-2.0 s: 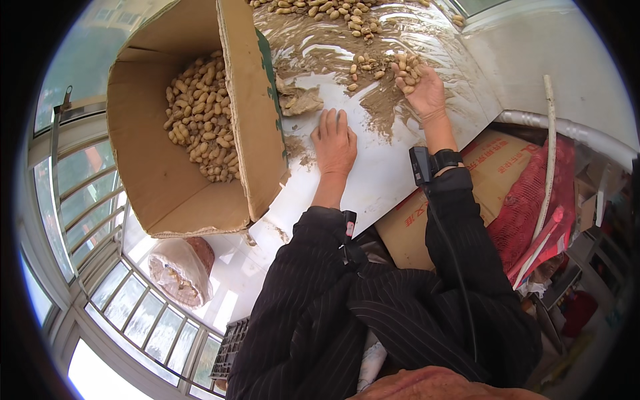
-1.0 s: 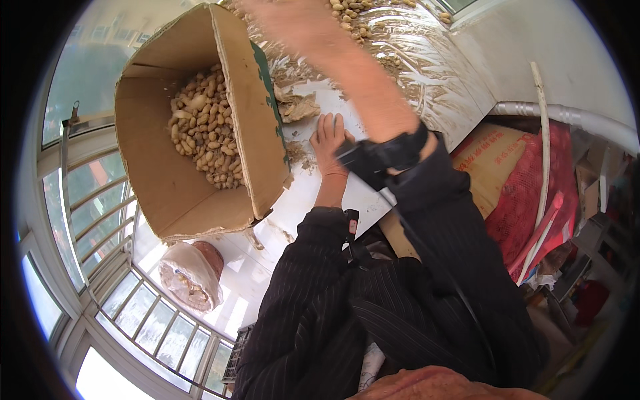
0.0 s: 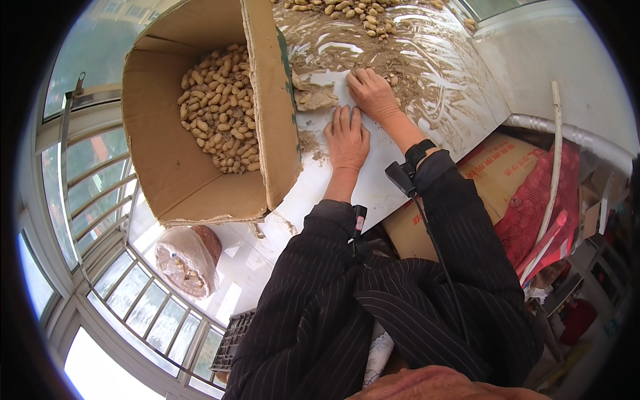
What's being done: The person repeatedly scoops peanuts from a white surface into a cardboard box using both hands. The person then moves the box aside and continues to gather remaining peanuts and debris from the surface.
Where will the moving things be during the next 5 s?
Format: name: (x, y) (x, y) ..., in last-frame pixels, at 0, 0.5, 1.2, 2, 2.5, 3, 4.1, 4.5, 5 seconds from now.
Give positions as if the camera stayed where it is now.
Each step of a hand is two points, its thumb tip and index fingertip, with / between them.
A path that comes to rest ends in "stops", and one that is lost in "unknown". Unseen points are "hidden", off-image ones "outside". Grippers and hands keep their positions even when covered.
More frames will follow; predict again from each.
handful of peanuts: (380, 77) (385, 89) (395, 75) (366, 1) hidden hidden hidden hidden hidden
handful of peanuts: hidden hidden hidden hidden hidden (397, 69) (398, 91) (411, 101) hidden
right hand: (352, 85)/(352, 79) (376, 72)/(376, 73) (411, 57)/(389, 53) outside (415, 61)/(417, 60) (395, 72)/(395, 65) (393, 94)/(393, 85) (407, 91)/(408, 89) outside

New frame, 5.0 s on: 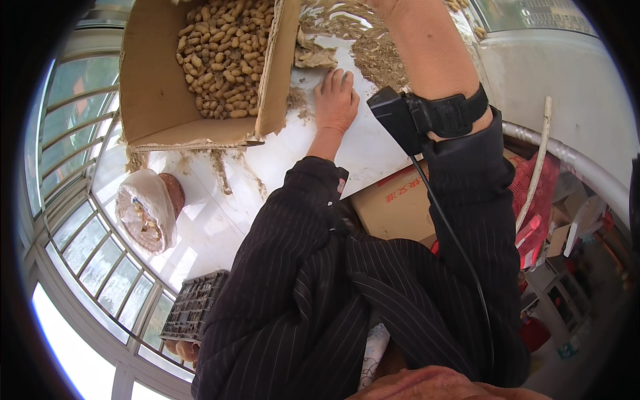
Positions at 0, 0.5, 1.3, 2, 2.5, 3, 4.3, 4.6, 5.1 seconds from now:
handful of peanuts: hidden hidden hidden hidden hidden hidden (393, 8) (418, 6) outside
left hand: (351, 91)/(349, 75) (350, 92)/(349, 74) (349, 73)/(346, 55) (351, 56)/(349, 39) (352, 58)/(350, 40) (357, 58)/(353, 40) (362, 54)/(358, 38) (363, 54)/(359, 38) (373, 64)/(372, 47)
right hand: outside (370, 63)/(371, 59) outside (450, 6)/(460, 4) outside outside (387, 9)/(395, 1) outside/(406, 2) outside

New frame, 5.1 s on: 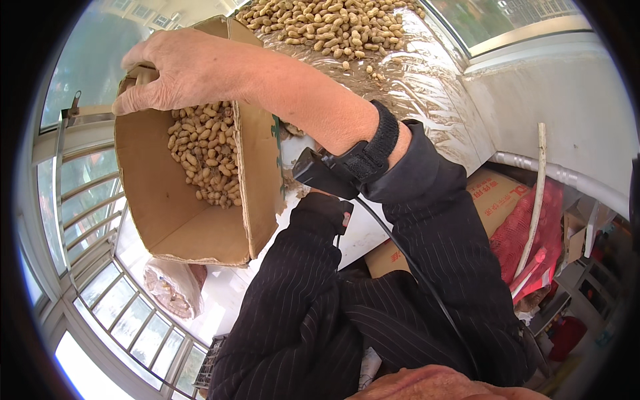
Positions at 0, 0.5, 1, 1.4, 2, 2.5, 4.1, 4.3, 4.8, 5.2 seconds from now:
handful of peanuts: (373, 73) (373, 74) (379, 80) (384, 85) (366, 76) (360, 48) (151, 82) hidden hidden hidden
left hand: (359, 128)/(355, 110) (347, 117)/(339, 101) (347, 117)/(339, 101) (346, 117)/(339, 101) (346, 117)/(339, 100) (347, 117)/(339, 100) (344, 117)/(337, 102) (343, 117)/(336, 103) (348, 66)/(334, 49) (321, 29)/(292, 21)
right hand: (132, 92)/(144, 67) (374, 84)/(369, 68) (382, 71)/(382, 67) (375, 89)/(380, 83) (361, 78)/(359, 70) (355, 52)/(352, 51) (197, 40)/(197, 20) (315, 17)/(316, 3) (395, 48)/(410, 38) (395, 33)/(407, 26)

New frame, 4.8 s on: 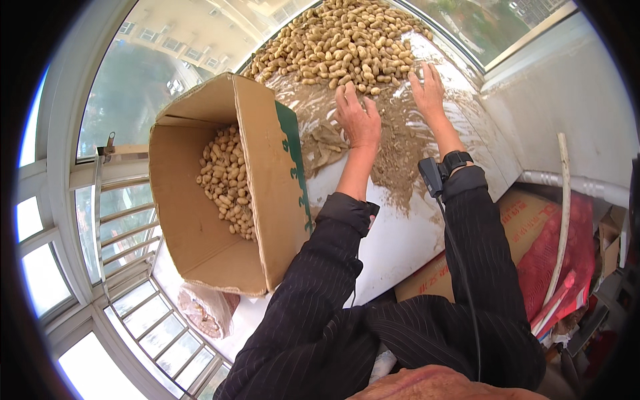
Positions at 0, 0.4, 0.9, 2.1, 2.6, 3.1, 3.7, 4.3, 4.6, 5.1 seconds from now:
double handful of peanuts: (375, 72) (375, 72) (365, 68) (238, 74) hidden hidden hidden hidden hidden hidden
double handful of peanuts: hidden hidden hidden hidden hidden (370, 89) (367, 83) (368, 84) (396, 87) (315, 58)
left hand: (365, 101)/(349, 85) (335, 65)/(306, 61) (353, 49)/(330, 41) (218, 62)/(204, 54) (252, 123)/(196, 114) (388, 105)/(343, 84) (385, 96)/(344, 71) (357, 73)/(359, 66) (399, 76)/(397, 72) (308, 61)/(281, 40)
right hand: (409, 76)/(422, 63) (406, 60)/(417, 51) (369, 44)/(378, 37) (244, 29)/(234, 38) (264, 59)/(263, 46) (378, 69)/(382, 58) (372, 68)/(369, 65) (371, 65)/(358, 66) (395, 77)/(381, 75) (337, 35)/(323, 37)

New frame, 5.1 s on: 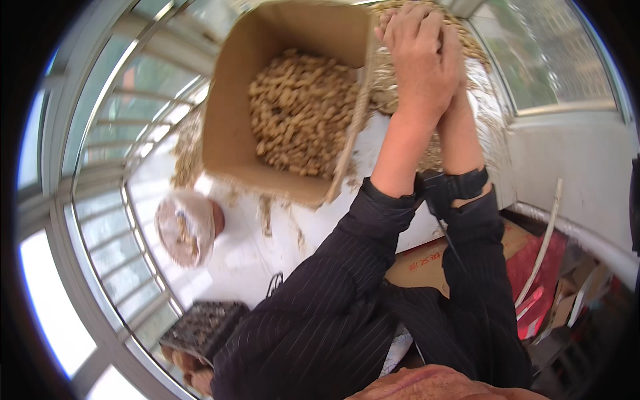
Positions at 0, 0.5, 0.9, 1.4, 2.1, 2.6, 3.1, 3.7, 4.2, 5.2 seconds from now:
handful of peanuts: (423, 95) (423, 95) (423, 95) (424, 84) (417, 72) (420, 73) (438, 74) hidden hidden hidden
left hand: (452, 45)/(439, 19) (443, 62)/(421, 24) (411, 139)/(408, 120) (395, 144)/(395, 127) stops
right hand: (444, 35)/(430, 29) (436, 19)/(432, 11) (438, 99)/(447, 91) (418, 88)/(424, 79) (405, 71)/(413, 68) (412, 73)/(416, 69) (433, 56)/(434, 57) (391, 13)/(388, 3) (435, 93)/(434, 90) (415, 82)/(414, 81)

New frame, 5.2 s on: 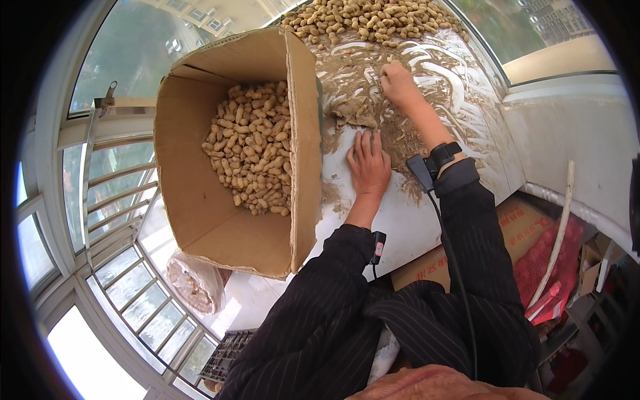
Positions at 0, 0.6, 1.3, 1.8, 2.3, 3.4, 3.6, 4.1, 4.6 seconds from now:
handful of peanuts: hidden (384, 35) (377, 33) (372, 27) (371, 27) (373, 14) outside hidden hidden
left hand: (381, 152)/(375, 133) (382, 154)/(376, 133) (382, 155)/(376, 136) (382, 155)/(375, 140) (382, 156)/(375, 137) (383, 153)/(377, 132) (387, 158)/(380, 137) (382, 154)/(374, 137) (382, 162)/(368, 147)
right hand: (384, 75)/(384, 74) (389, 55)/(396, 48) (359, 42)/(387, 31) (355, 34)/(374, 24) (356, 33)/(366, 26) outside (224, 21)/(237, 17) (345, 5)/(340, 6) (342, 59)/(339, 56)

